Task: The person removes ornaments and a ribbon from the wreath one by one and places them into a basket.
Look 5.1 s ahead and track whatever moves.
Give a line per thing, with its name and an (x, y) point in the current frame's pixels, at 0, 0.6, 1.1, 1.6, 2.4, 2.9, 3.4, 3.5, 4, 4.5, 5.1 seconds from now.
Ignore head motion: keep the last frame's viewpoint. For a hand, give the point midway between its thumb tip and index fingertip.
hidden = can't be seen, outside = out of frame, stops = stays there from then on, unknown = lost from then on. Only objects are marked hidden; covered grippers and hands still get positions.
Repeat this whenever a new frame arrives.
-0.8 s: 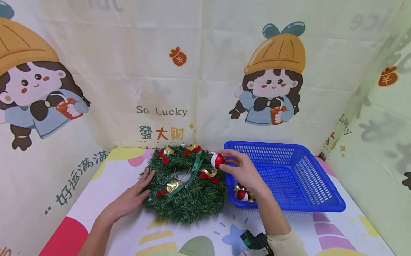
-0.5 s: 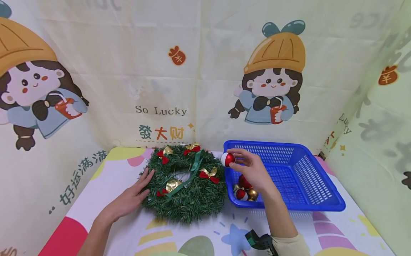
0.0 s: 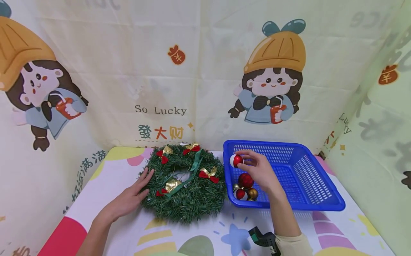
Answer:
red and white ball ornament: (236, 161) (237, 174) (238, 179) stops
right hand: (237, 160) (236, 174) (236, 181) (237, 183) (237, 181) (237, 176) (238, 164) (238, 163) (228, 158) (213, 154) (203, 148)

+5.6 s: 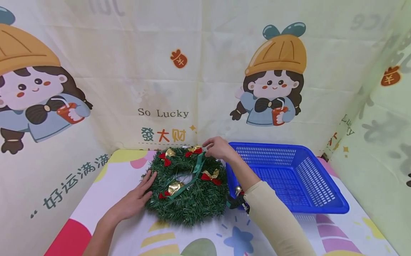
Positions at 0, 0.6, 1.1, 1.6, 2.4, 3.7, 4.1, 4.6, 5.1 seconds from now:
green ribbon: (194, 176) (194, 176) (194, 175) (194, 174) (193, 169) (200, 156) (211, 154) (235, 142) (247, 138)
right hand: (203, 151) (201, 155) (200, 158) (201, 155) (199, 148) (219, 126) (230, 120) (250, 112) (271, 102)

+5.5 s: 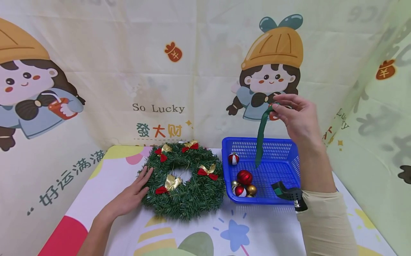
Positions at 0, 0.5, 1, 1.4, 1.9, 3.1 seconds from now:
green ribbon: (261, 134) (243, 142) (237, 151) (238, 160) (240, 170) hidden
right hand: (274, 98) (256, 115) (246, 129) (247, 143) (246, 160) unknown

